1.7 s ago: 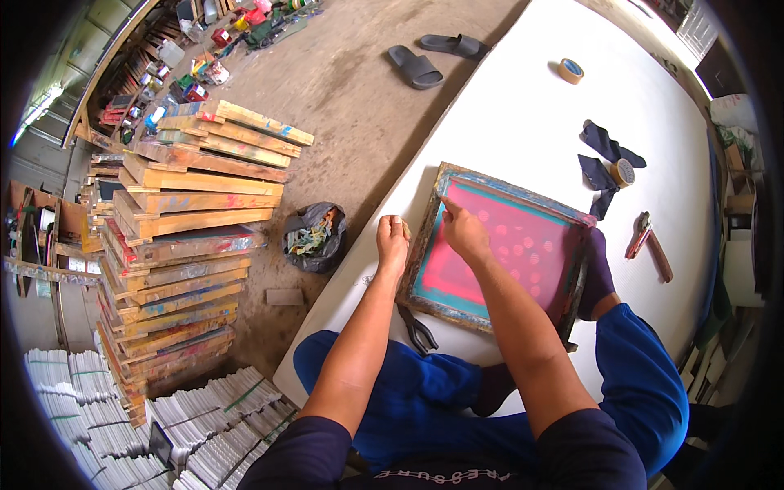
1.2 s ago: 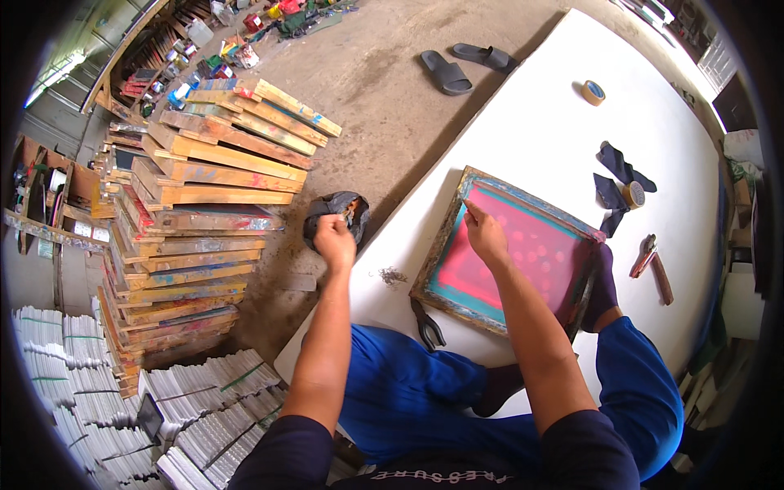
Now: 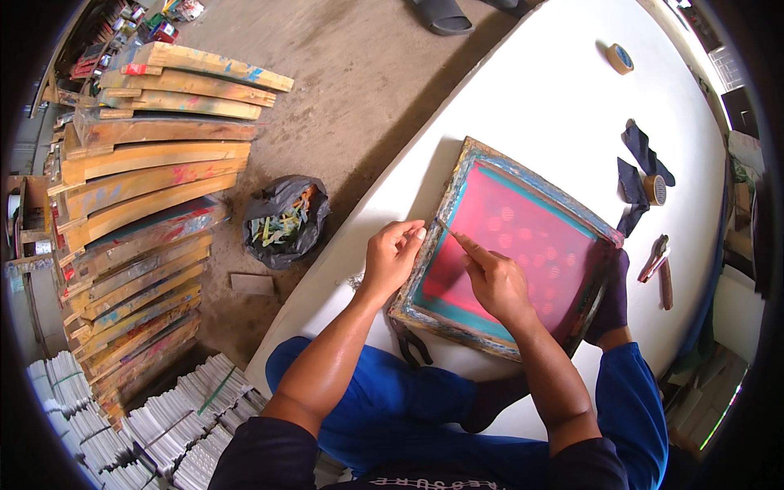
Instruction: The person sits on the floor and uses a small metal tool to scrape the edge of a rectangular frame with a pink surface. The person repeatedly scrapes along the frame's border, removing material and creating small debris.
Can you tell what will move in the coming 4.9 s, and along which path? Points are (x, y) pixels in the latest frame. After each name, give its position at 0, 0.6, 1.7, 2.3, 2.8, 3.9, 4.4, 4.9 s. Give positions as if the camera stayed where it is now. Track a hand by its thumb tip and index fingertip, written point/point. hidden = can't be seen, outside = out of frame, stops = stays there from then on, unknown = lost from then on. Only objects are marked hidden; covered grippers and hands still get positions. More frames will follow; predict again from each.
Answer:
small metal scraping tool: (451, 233) (416, 237) (463, 198) (454, 221) (471, 209) (477, 223) (484, 183) (494, 165)
left hand: (422, 233)/(419, 224) (394, 219)/(394, 224) (431, 242)/(417, 227) (428, 252)/(412, 228) (439, 188)/(432, 187) (433, 165)/(427, 179) (442, 172)/(430, 171) (432, 146)/(431, 158)
right hand: (468, 259)/(460, 235) (430, 266)/(424, 240) (473, 222)/(472, 195) (458, 248)/(460, 221) (471, 223)/(479, 204) (478, 242)/(484, 223) (483, 195)/(499, 173) (495, 178)/(506, 161)

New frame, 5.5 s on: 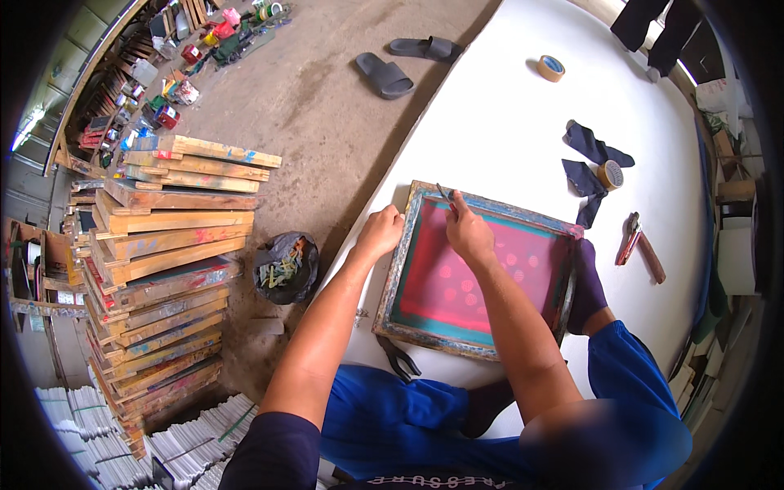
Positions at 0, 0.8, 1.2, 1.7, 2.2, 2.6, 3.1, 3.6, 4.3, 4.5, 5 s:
small metal scraping tool: (446, 198) (446, 199) (446, 198) (413, 232) (430, 232) (426, 233) (425, 232) (425, 232) (433, 232) (431, 232) (431, 225)
left hand: (404, 215)/(395, 219) (404, 210)/(400, 220) (384, 174)/(385, 188) (288, 267)/(283, 278) (368, 267)/(354, 271) (418, 283)/(399, 257) (410, 294)/(398, 258) stops
right hand: (449, 213)/(458, 192) (448, 214)/(457, 192) (447, 214)/(458, 192) (412, 246)/(420, 224) (440, 251)/(436, 232) (437, 252)/(433, 235) (437, 249)/(432, 234) (438, 251)/(434, 234) (445, 248)/(441, 229) (443, 242)/(440, 232) (444, 240)/(437, 224)

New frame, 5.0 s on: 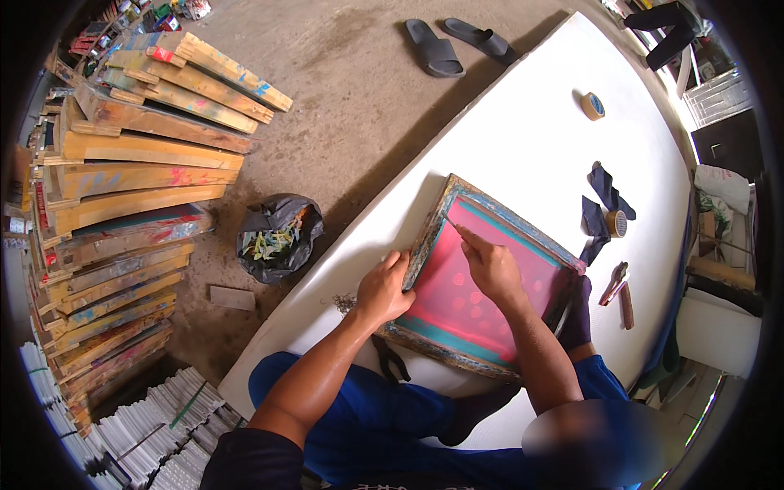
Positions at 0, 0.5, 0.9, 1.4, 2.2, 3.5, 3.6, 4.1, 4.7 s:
small metal scraping tool: (453, 225) (449, 224) (436, 205) (450, 226) (450, 226) (449, 226) (450, 224) (460, 223) (451, 216)
right hand: (465, 245)/(460, 226) (461, 248)/(456, 229) (448, 227)/(443, 210) (462, 246)/(458, 229) (460, 247)/(457, 229) (463, 237)/(455, 227) (464, 235)/(452, 230) (471, 235)/(464, 220) (463, 244)/(458, 227)

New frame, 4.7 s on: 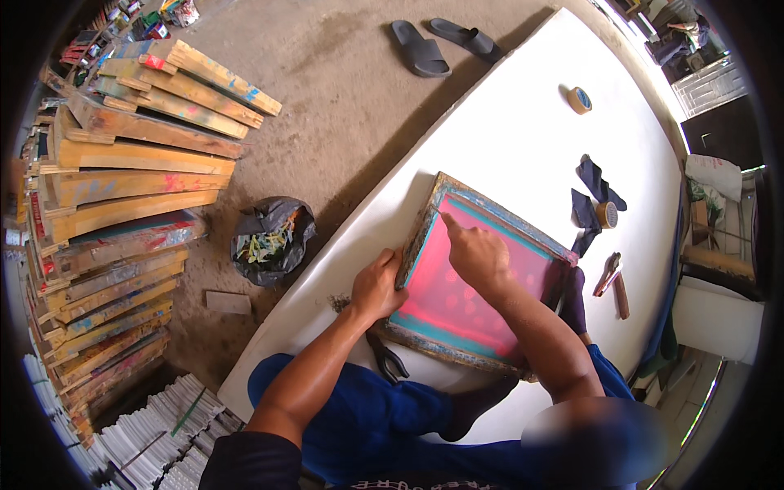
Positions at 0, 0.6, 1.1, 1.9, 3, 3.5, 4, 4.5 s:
small metal scraping tool: (441, 213) (441, 217) (442, 211) (445, 202) (447, 203) (445, 200) stops
right hand: (454, 240)/(449, 223) (452, 231)/(447, 218) (456, 219)/(451, 200) (455, 227)/(450, 209) (459, 220)/(453, 201) (452, 222)/(448, 202) (449, 211)/(447, 193) (454, 215)/(451, 196)

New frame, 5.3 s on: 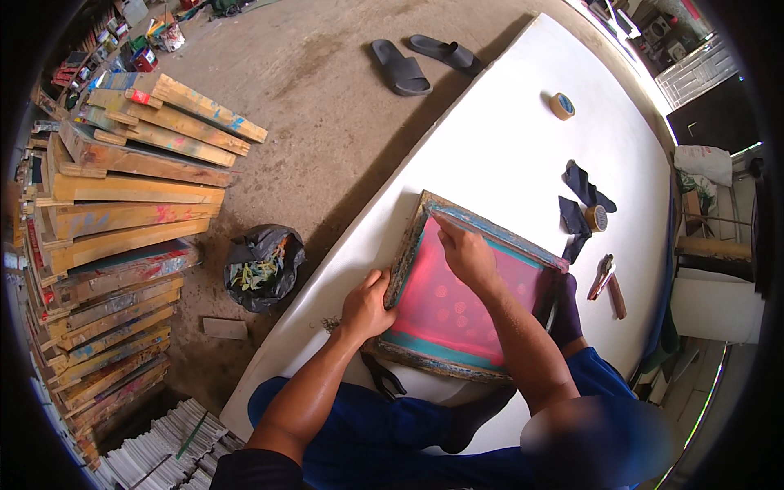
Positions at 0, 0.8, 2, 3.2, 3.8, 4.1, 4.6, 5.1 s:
small metal scraping tool: (434, 217) (432, 222) (421, 194) (439, 228) (432, 222) (416, 236) (324, 276) (377, 268)
left hand: (397, 305)/(389, 268) (394, 306)/(389, 269) (399, 306)/(388, 269) (395, 309)/(387, 273) (405, 296)/(388, 269) (385, 263)/(380, 254) (303, 258)/(309, 264) (291, 259)/(277, 276)
right hand: (442, 235)/(438, 214) (440, 238)/(437, 222) (435, 216)/(430, 198) (446, 245)/(444, 225) (437, 242)/(436, 220) (424, 258)/(420, 235) (341, 300)/(331, 275) (389, 291)/(384, 266)

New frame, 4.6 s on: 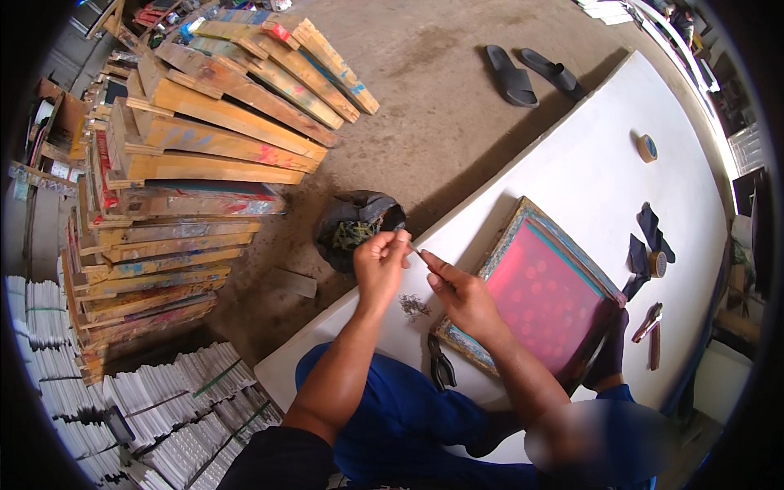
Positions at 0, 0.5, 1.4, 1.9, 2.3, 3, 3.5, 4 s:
small metal scraping tool: (419, 252) (467, 258) (515, 245) (518, 245) (528, 227) stops
left hand: (402, 230)/(404, 238) (384, 230)/(365, 243) (466, 304)/(464, 271) (466, 303)/(469, 270) (465, 303)/(459, 274) (465, 302)/(461, 273) (463, 303)/(465, 271) (466, 301)/(462, 279)
right hand: (430, 279)/(425, 253) (473, 282)/(472, 257) (518, 267)/(518, 249) (523, 263)/(523, 247) (531, 247)/(532, 230) (533, 239)/(533, 222) stops

